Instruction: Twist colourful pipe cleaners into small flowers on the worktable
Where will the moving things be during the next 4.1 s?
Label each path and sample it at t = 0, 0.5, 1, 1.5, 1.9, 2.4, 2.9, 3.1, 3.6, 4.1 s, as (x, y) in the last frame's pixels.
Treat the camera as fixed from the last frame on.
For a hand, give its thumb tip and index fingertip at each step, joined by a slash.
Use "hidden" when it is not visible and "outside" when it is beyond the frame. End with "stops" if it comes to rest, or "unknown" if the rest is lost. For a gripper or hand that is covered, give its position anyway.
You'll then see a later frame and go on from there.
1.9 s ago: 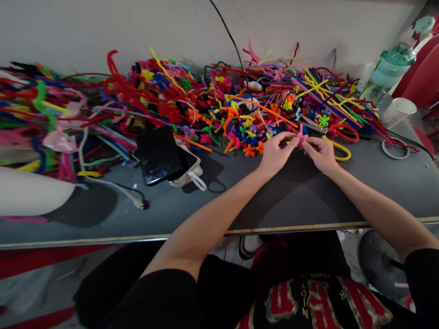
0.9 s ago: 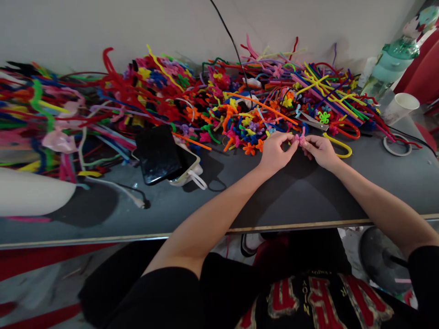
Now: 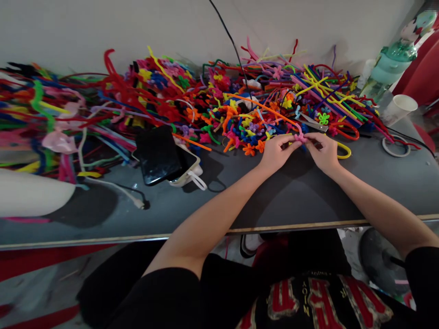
small pink pipe cleaner flower: (300, 138) (300, 141) (299, 140) (299, 139) (299, 142) (303, 132) (299, 134) (296, 137) (273, 133) (281, 129)
left hand: (301, 140)/(300, 143) (297, 144)/(298, 141) (298, 139)/(295, 134) (296, 141)/(297, 140) (297, 143)/(300, 142) (291, 134)/(292, 134) (293, 135)/(294, 138) (292, 134)/(292, 141) (270, 124)/(270, 136) (276, 124)/(279, 130)
right hand: (303, 140)/(299, 138) (300, 142)/(298, 142) (298, 143)/(299, 143) (298, 142)/(299, 144) (298, 145)/(299, 147) (308, 132)/(308, 137) (302, 137)/(304, 142) (299, 138)/(300, 144) (311, 129)/(308, 141) (302, 148)/(296, 148)

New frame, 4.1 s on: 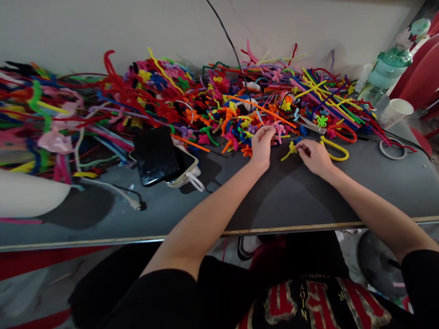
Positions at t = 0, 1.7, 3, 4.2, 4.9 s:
long pink pipe cleaner: hidden hidden (325, 7) (321, 145) (333, 154)
left hand: (275, 126)/(277, 132) (300, 155)/(303, 154) (299, 157)/(300, 156) (295, 147)/(296, 139) (295, 147)/(300, 142)

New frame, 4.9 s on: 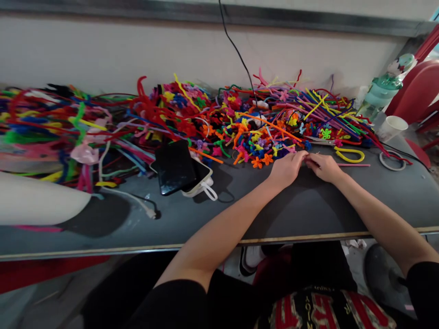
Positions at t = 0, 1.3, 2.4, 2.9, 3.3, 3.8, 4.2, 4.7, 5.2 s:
long pink pipe cleaner: (336, 164) (337, 173) (335, 169) (323, 168) (331, 162) (325, 165) stops
left hand: (300, 158)/(305, 153) (307, 159)/(307, 156) (302, 160)/(312, 155) (299, 162)/(303, 164) (300, 160)/(298, 168) (298, 158)/(300, 159) (303, 165)/(300, 167) (298, 156)/(291, 168) (300, 160)/(304, 159)
right hand: (307, 161)/(303, 160) (306, 156)/(306, 161) (305, 162)/(306, 165) (305, 166)/(306, 172) (305, 164)/(304, 166) (302, 163)/(303, 166) (304, 168)/(306, 169) (301, 162)/(300, 163) (304, 163)/(305, 168)

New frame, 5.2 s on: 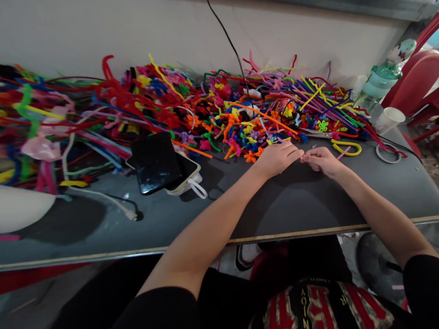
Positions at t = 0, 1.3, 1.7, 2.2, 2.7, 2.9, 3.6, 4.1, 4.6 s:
long pink pipe cleaner: (322, 160) (319, 157) (319, 158) (319, 156) (311, 149) (311, 146) (310, 154) (311, 144) (306, 148)
left hand: (298, 154)/(301, 154) (300, 147)/(295, 160) (304, 146)/(301, 152) (302, 147)/(302, 148) (299, 144)/(297, 149) (302, 147)/(300, 152) (298, 142)/(296, 145) (301, 144)/(298, 149) (305, 150)/(303, 153)
right hand: (302, 157)/(303, 162) (300, 153)/(302, 158) (301, 148)/(305, 156) (302, 147)/(304, 155) (307, 150)/(302, 152) (309, 145)/(311, 146) (301, 153)/(299, 153) (311, 147)/(311, 147) (307, 147)/(306, 147)

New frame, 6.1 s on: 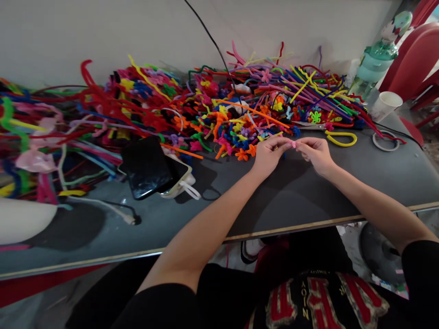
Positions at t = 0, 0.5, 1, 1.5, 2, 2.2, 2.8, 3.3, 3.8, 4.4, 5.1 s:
long pink pipe cleaner: (296, 144) (296, 144) (294, 142) (290, 142) (288, 152) (290, 149) (296, 144) (293, 142) (292, 143) (294, 151) (296, 151)
left hand: (293, 143)/(293, 143) (292, 142)/(293, 143) (292, 140)/(291, 140) (278, 131)/(279, 136) (284, 137)/(283, 140) (287, 137)/(285, 140) (300, 149)/(296, 148) (294, 145)/(293, 142) (292, 143)/(290, 142) (292, 150)/(292, 151) (293, 150)/(291, 152)
right hand: (293, 142)/(292, 146) (293, 143)/(291, 145) (291, 146)/(288, 147) (294, 145)/(291, 143) (291, 154)/(286, 156) (295, 151)/(291, 151) (299, 139)/(295, 142) (299, 145)/(289, 144) (293, 147)/(288, 146) (294, 152)/(292, 155) (298, 150)/(294, 152)

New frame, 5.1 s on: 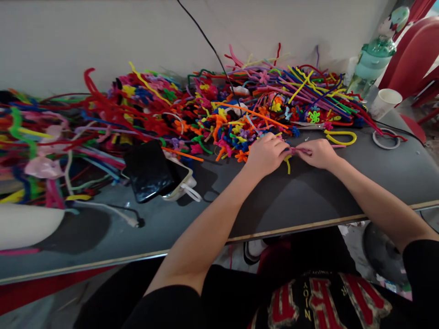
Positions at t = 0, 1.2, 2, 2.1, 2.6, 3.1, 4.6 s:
long pink pipe cleaner: (296, 151) (293, 149) (293, 146) (293, 146) (290, 147) (291, 142) (294, 142)
left hand: (293, 150)/(291, 152) (294, 147)/(293, 151) (293, 146)/(287, 153) (290, 144)/(288, 151) (291, 144)/(291, 149) (289, 142)/(289, 146) (295, 144)/(293, 150)
right hand: (297, 150)/(294, 152) (294, 152)/(295, 156) (295, 146)/(294, 151) (294, 146)/(294, 150) (294, 146)/(293, 149) (298, 141)/(293, 142) (298, 147)/(292, 152)

